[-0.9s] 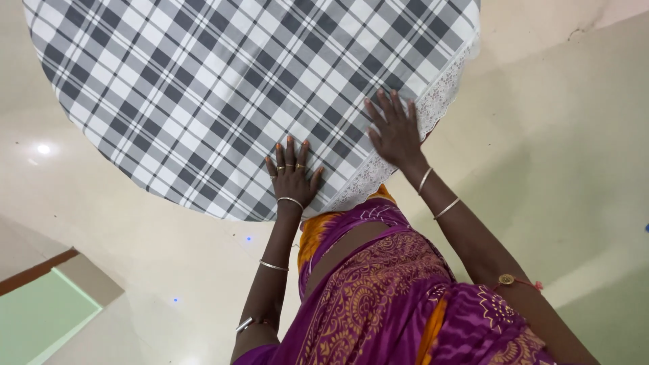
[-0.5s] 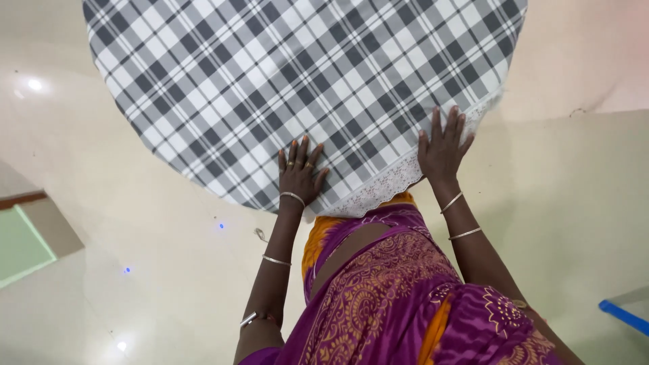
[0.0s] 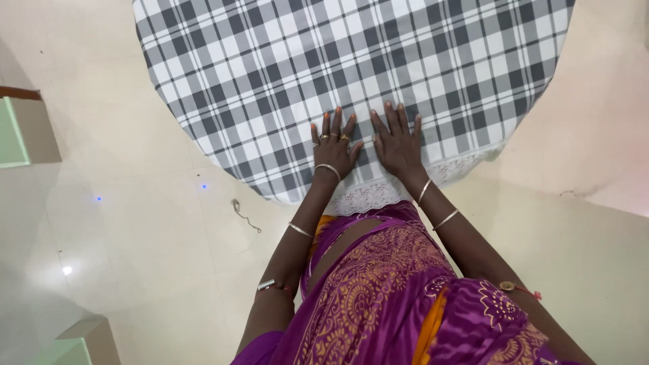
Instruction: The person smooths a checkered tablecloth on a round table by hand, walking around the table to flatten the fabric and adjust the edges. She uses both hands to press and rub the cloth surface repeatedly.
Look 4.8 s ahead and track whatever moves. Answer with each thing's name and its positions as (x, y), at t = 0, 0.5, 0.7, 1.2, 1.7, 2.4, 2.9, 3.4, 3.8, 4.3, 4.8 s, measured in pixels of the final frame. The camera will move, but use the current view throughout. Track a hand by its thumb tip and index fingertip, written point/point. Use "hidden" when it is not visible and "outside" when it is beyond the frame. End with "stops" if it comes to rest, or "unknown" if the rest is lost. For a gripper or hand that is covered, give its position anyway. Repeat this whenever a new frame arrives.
left hand: (361, 144)/(353, 115) (333, 136)/(302, 123) (393, 132)/(364, 111) (411, 142)/(391, 121) (407, 175)/(383, 162) (402, 185)/(367, 184) (398, 259)/(367, 283) (372, 303)/(351, 327) (364, 346)/outside (361, 364)/outside outside
right hand: (377, 137)/(377, 110) (503, 89)/(521, 65) (465, 98)/(477, 71) (441, 103)/(443, 76) (442, 100)/(443, 72) (428, 122)/(418, 93) (394, 221)/(364, 210) (373, 276)/(341, 277) (358, 321)/(327, 326) (341, 342)/(315, 349) outside

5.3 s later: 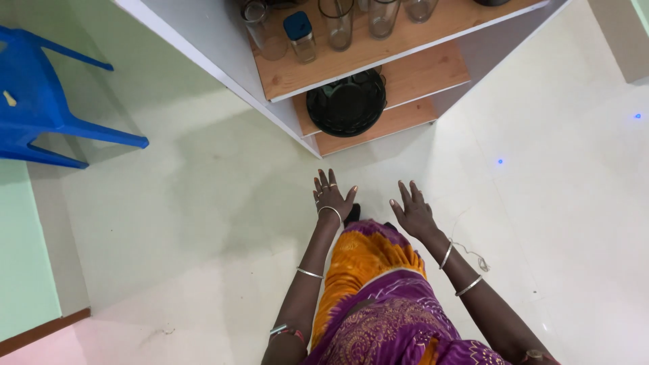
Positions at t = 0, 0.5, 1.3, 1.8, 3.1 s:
left hand: (357, 188)/(329, 170) (353, 148)/(326, 135) (371, 262)/(364, 247) (479, 264)/(478, 233) outside
right hand: (391, 203)/(401, 182) (377, 140)/(391, 128) (384, 262)/(387, 255) (475, 259)/(485, 239) outside

